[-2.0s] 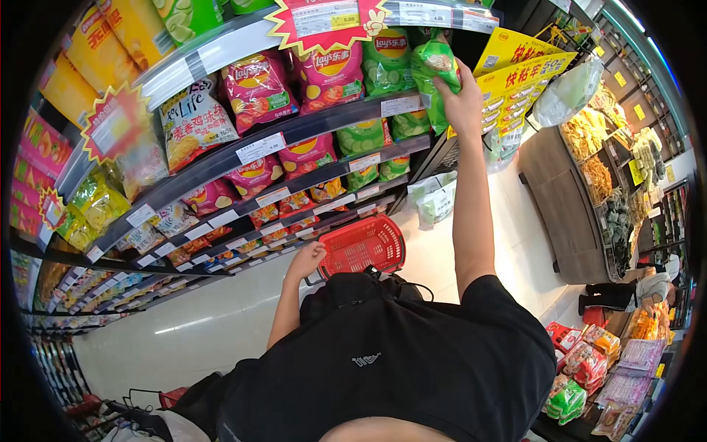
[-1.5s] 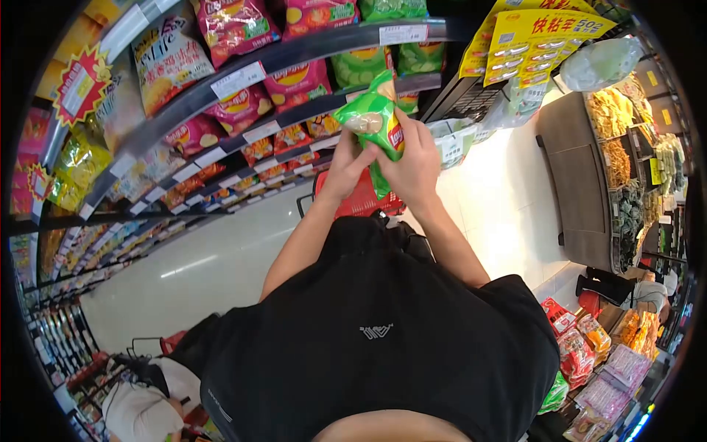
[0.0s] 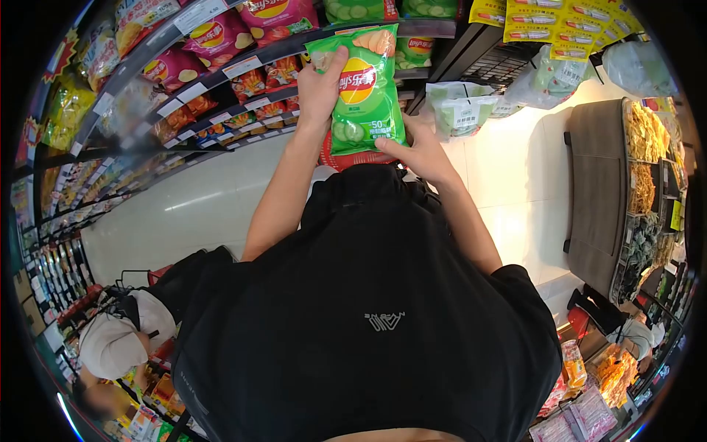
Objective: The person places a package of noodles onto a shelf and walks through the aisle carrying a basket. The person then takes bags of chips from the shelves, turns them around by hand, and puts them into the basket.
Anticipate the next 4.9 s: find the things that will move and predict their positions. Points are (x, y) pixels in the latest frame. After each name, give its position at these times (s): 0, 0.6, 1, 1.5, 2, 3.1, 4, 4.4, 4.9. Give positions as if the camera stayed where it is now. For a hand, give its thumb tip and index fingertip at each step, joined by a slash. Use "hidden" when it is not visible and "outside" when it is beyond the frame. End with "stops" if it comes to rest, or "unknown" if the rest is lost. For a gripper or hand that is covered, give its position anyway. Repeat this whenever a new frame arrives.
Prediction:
green Lay's chip bag: (357, 91) (341, 91) (360, 105) (357, 82) (354, 82) (346, 83) (347, 158) (369, 147) (384, 141)
left hand: (344, 50)/(348, 55) (316, 52)/(327, 56) (317, 59)/(358, 56) (341, 58)/(346, 51) (319, 46)/(344, 43) (306, 49)/(330, 46) (350, 149)/(345, 137) (329, 174)/(326, 166) (324, 187)/(329, 173)
right hand: (382, 134)/(378, 118) (377, 138)/(367, 121) (392, 117)/(361, 107) (364, 113)/(402, 78) (368, 127)/(373, 97) (355, 134)/(368, 102) (357, 151)/(359, 135) (373, 147)/(382, 146) (384, 144)/(392, 143)

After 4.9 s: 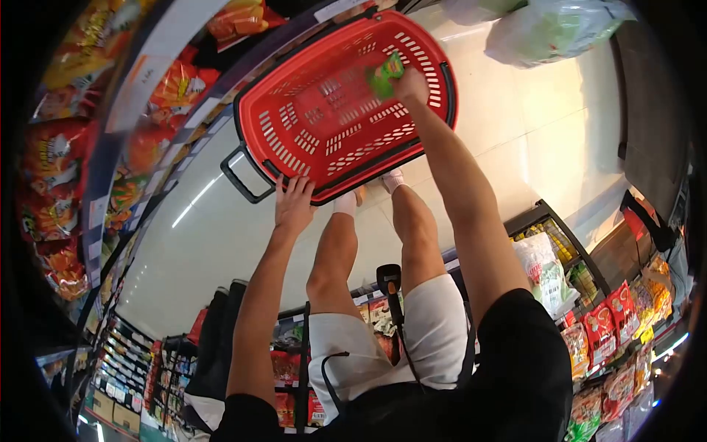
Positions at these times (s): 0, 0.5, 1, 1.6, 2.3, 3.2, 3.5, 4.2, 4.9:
left hand: (316, 209)/(313, 183) (305, 223)/(303, 205) (369, 376)/(337, 334) outside unknown
right hand: (390, 81)/(404, 75) (406, 132)/(412, 124) unknown

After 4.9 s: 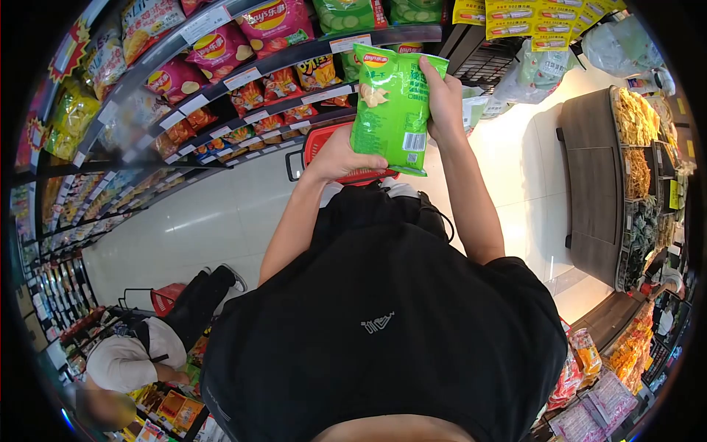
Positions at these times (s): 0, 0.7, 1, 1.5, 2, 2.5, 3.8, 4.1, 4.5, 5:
green Lay's chip bag: (394, 109) (404, 102) (400, 102) (396, 106) (393, 112) (389, 115) (375, 159) stops
left hand: (385, 165)/(390, 136) (396, 160)/(396, 132) (391, 159)/(390, 136) (381, 158)/(384, 134) (373, 163)/(384, 137) (368, 163)/(377, 144) (350, 202)/(349, 197) (345, 197)/(343, 192) (347, 201)/(347, 195) (354, 171)/(351, 162)
right hand: (420, 62)/(409, 68) (443, 59)/(427, 63) (438, 55)/(423, 60) (431, 50)/(420, 61) (427, 55)/(418, 65) (424, 63)/(417, 72) (375, 160)/(385, 159) (382, 158)/(387, 156) (383, 156)/(388, 152) (394, 189)/(404, 179)

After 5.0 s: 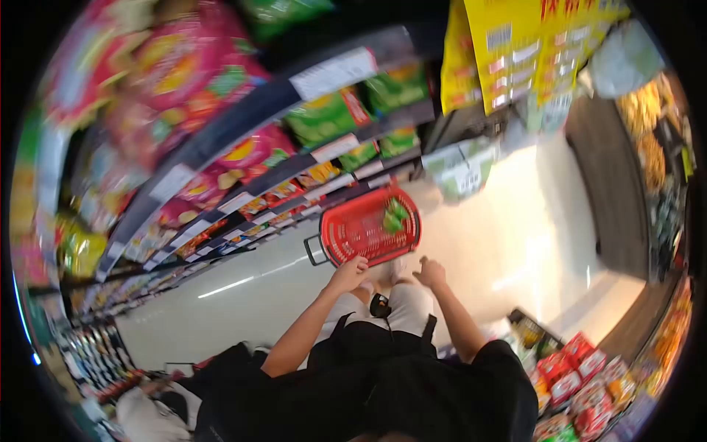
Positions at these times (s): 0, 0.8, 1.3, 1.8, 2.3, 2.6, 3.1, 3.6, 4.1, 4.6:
pink Lay's chip bag: (182, 72) (182, 72) (191, 71) (273, 164) (340, 253) (336, 253) (328, 261) (282, 274) (330, 293) (364, 293)
left hand: (369, 271)/(365, 260) (332, 245)/(328, 236) (302, 244)/(289, 232) (284, 255)/(287, 229) (334, 262)/(322, 233) (325, 267)/(313, 238) (291, 242)/(296, 227) (259, 268)/(256, 259) (371, 334)/(357, 313) (351, 324)/(330, 270)
right hand: (413, 274)/(422, 260) (222, 74)/(246, 34) (202, 40)/(220, 24) (314, 155)/(319, 144) (378, 268)/(377, 245) (377, 268)/(372, 250) (372, 284)/(374, 259) (353, 277)/(366, 252) (362, 256)/(355, 242) (366, 274)/(358, 253)

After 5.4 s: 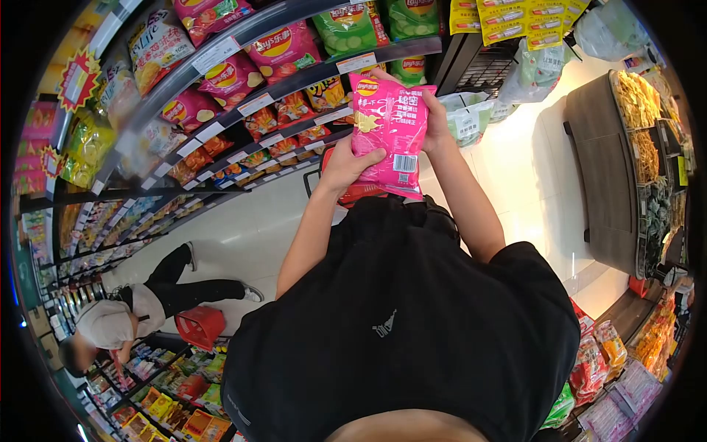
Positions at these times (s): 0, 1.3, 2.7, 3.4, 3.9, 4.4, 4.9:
pink Lay's chip bag: (389, 134) (391, 140) (394, 138) (375, 154) (362, 187) (366, 173) (375, 171)
left hand: (386, 152)/(380, 137) (389, 164)/(384, 138) (393, 162)/(388, 138) (372, 175)/(365, 156) (358, 194)/(358, 181) (361, 178)/(358, 169) (352, 199)/(349, 195)
right hand: (430, 88)/(377, 78) (396, 89)/(388, 86) (399, 90)/(392, 85) (387, 119)/(378, 111) (388, 166)/(387, 164) (384, 172)/(386, 171) (393, 177)/(399, 175)

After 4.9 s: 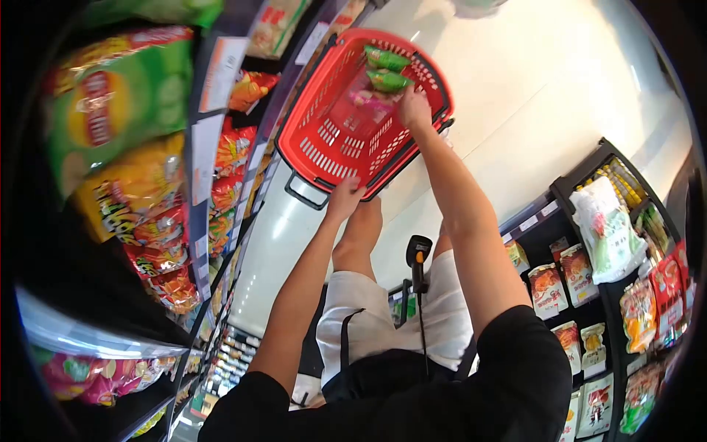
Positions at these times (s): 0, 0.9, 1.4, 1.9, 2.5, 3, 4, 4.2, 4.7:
left hand: (365, 189)/(358, 181) (259, 297)/(261, 277) (222, 318)/(224, 304) (175, 400)/(166, 389) unknown
right hand: (403, 101)/(410, 91) (198, 390)/(187, 373) unknown

